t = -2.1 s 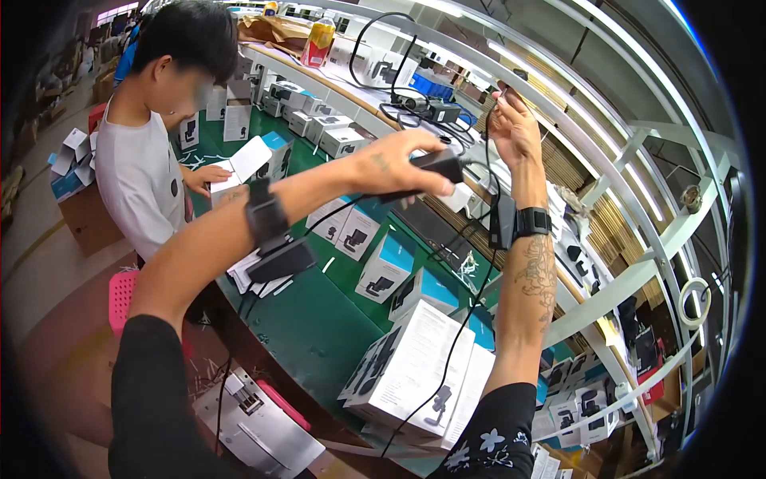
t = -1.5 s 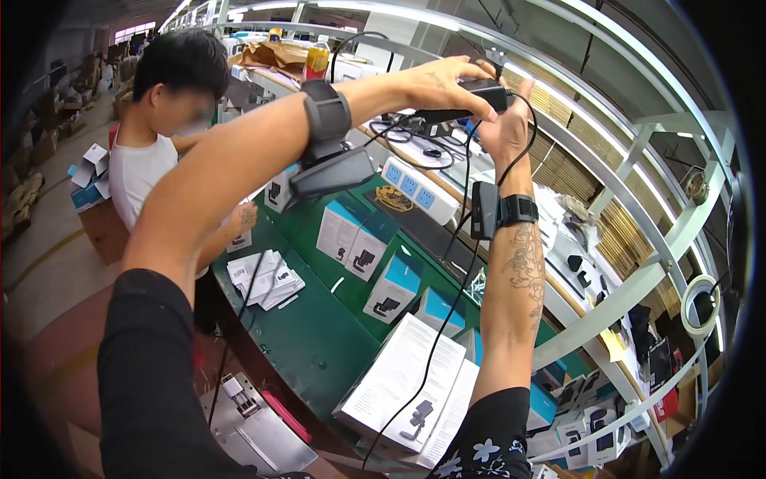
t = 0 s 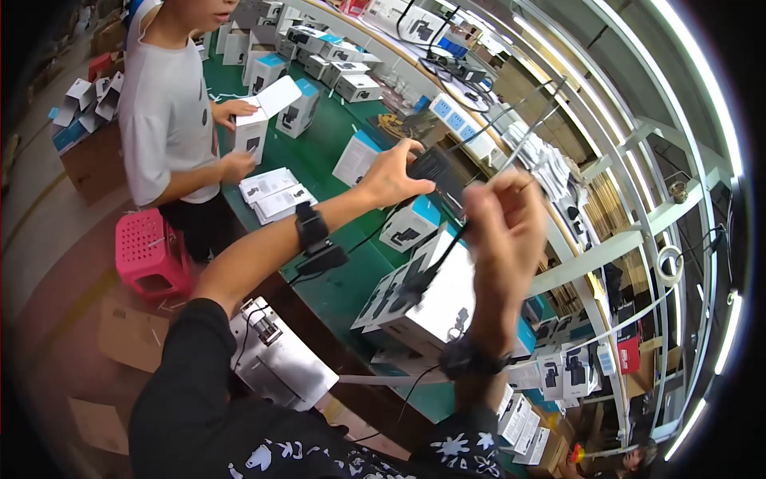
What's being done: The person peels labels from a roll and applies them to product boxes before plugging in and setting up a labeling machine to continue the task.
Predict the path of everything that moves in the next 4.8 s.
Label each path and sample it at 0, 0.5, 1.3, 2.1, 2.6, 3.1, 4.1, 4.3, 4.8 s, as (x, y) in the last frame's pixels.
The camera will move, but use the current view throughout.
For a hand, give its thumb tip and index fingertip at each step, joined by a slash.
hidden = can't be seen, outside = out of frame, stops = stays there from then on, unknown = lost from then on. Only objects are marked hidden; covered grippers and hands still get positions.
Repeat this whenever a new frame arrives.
black power adapter with cable: (427, 165) (476, 83) (496, 71) (461, 76) (466, 84) (466, 83) (478, 93) (477, 92) (483, 95)
left hand: (431, 189)/(419, 150) (473, 95)/(457, 69) (407, 236)/(401, 231) (364, 224)/(369, 240) (355, 238)/(354, 241) (289, 270)/(290, 275) (276, 286)/(278, 290) (271, 288)/(274, 293) (267, 294)/(271, 298)
right hand: (483, 182)/(497, 180) (354, 337)/(367, 332) (335, 311)/(340, 308) (322, 263)/(318, 254) (412, 142)/(398, 154) (438, 115)/(423, 121) (435, 119)/(424, 128) (437, 116)/(425, 124) (449, 109)/(440, 112)

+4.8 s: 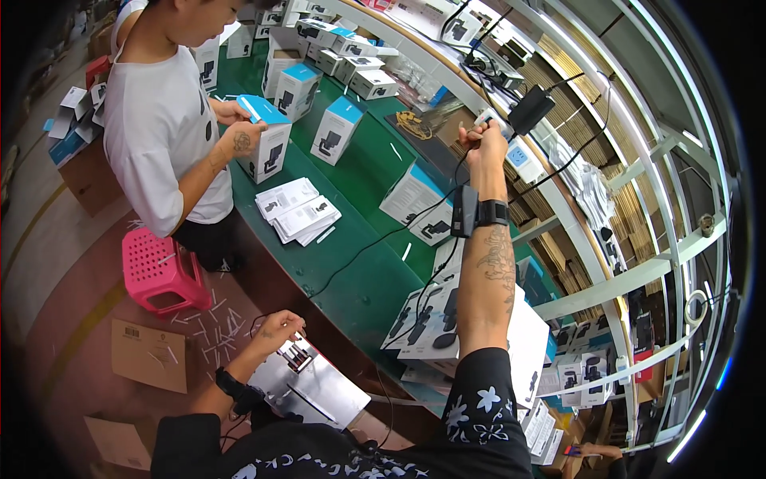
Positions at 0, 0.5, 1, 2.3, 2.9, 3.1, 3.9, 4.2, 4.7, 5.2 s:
white label backing strip: (407, 404) (407, 404) (407, 404) (407, 404) (407, 404) (407, 404) (402, 385) (410, 399) (439, 376) (474, 421)
left hand: (300, 323)/(303, 325) (250, 354)/(254, 354) (265, 406)/(264, 409) (373, 458)/(373, 456) (372, 444)/(369, 442) (325, 422)/(312, 419) (323, 419)/(313, 415) (368, 425)/(363, 420) (408, 398)/(394, 387) (485, 412)/(480, 397)
right hand: (491, 121)/(483, 124) (541, 107)/(526, 113) (332, 393)/(331, 383) (340, 405)/(338, 399) (319, 405)/(322, 379) (319, 408)/(323, 378) (334, 400)/(335, 390) (362, 383)/(376, 365) (389, 382)/(396, 373) (400, 440)/(393, 430)

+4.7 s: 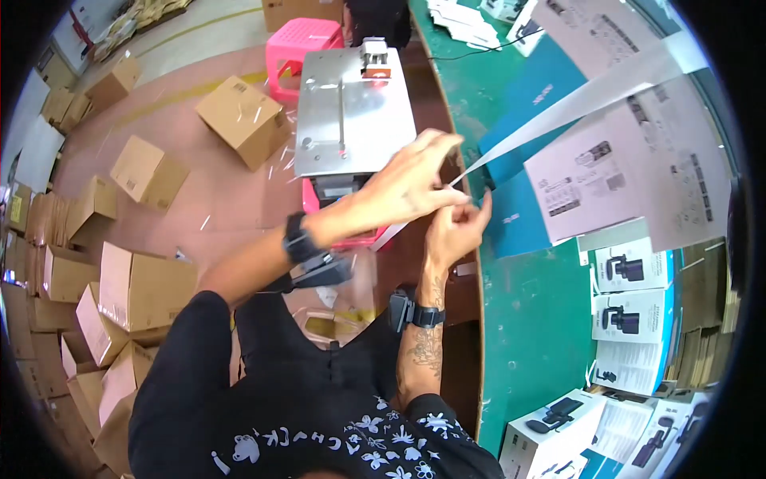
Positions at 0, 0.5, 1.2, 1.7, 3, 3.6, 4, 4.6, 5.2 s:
white label backing strip: (545, 122) (563, 174) (687, 147) (724, 168) (235, 227) stops
beige plastic stool: (329, 326) (329, 326) (329, 326) (329, 326) (329, 326) (338, 335) (351, 323) (334, 355) (334, 355)
white microphone product box: (551, 436) (551, 436) (551, 436) (551, 436) (549, 429) (529, 454) (527, 449) outside outside
left hand: (466, 196)/(457, 155) (636, 113)/(622, 132) unknown
right hand: (450, 191)/(467, 196) (389, 268)/(396, 239) unknown

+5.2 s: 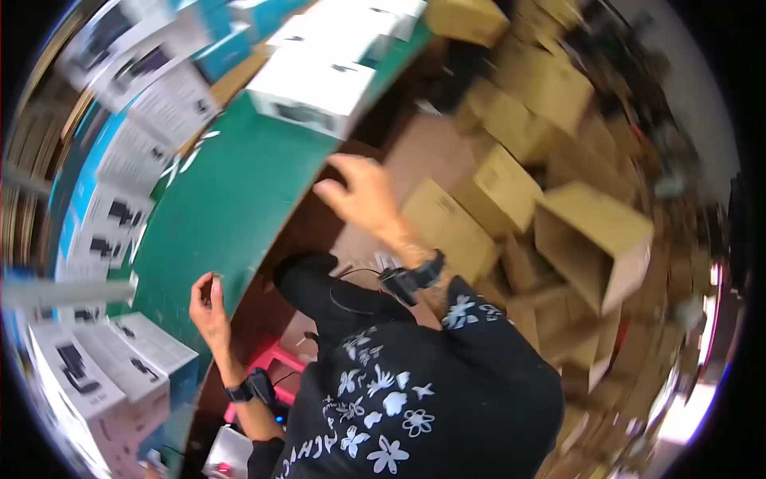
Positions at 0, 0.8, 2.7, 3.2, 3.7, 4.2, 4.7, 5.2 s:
brown cardboard carton: (592, 245) (592, 245) (222, 180) (195, 197) (195, 197) (195, 197) (253, 177) (308, 100)
stack of white product boxes: (108, 389) (108, 389) (108, 389) (96, 353) (117, 413) (109, 417) stops
left hand: (217, 285)/(214, 276) (278, 295)/(249, 274) (224, 346)/(183, 322) (143, 419)/(143, 402) (148, 447)/(149, 434) (200, 420)/(214, 411) (157, 250)/(175, 242) (237, 132)/(241, 143)
right hand: (325, 185)/(335, 160) (662, 243)/(661, 253) (378, 146)/(376, 155) (131, 308)/(147, 313) (155, 383)/(164, 385) (139, 294)/(135, 271) (423, 88)/(413, 105) (405, 103)/(398, 106)

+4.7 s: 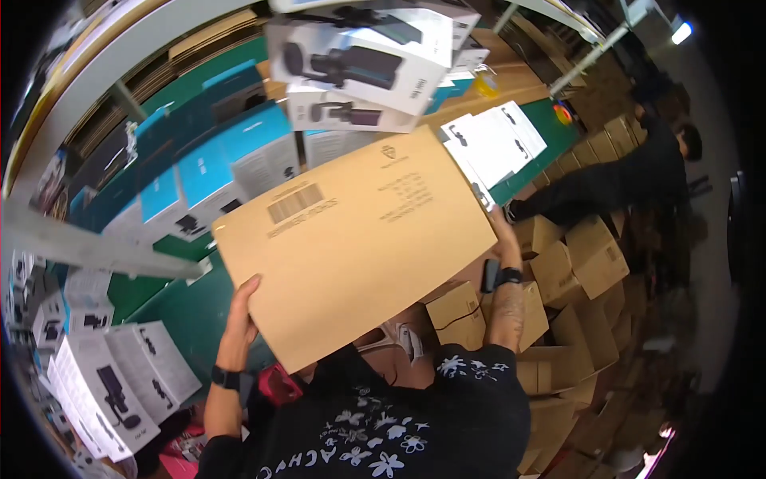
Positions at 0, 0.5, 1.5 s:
brown cardboard carton: (356, 243) (420, 198) (335, 244)
blue-topped white product boxes: (239, 168) (239, 168) (219, 176)
left hand: (256, 278)/(267, 272) (372, 214)/(351, 206) (239, 218)/(177, 218)
right hand: (493, 209)/(480, 217) (478, 219)/(469, 215) (263, 161)/(229, 121)

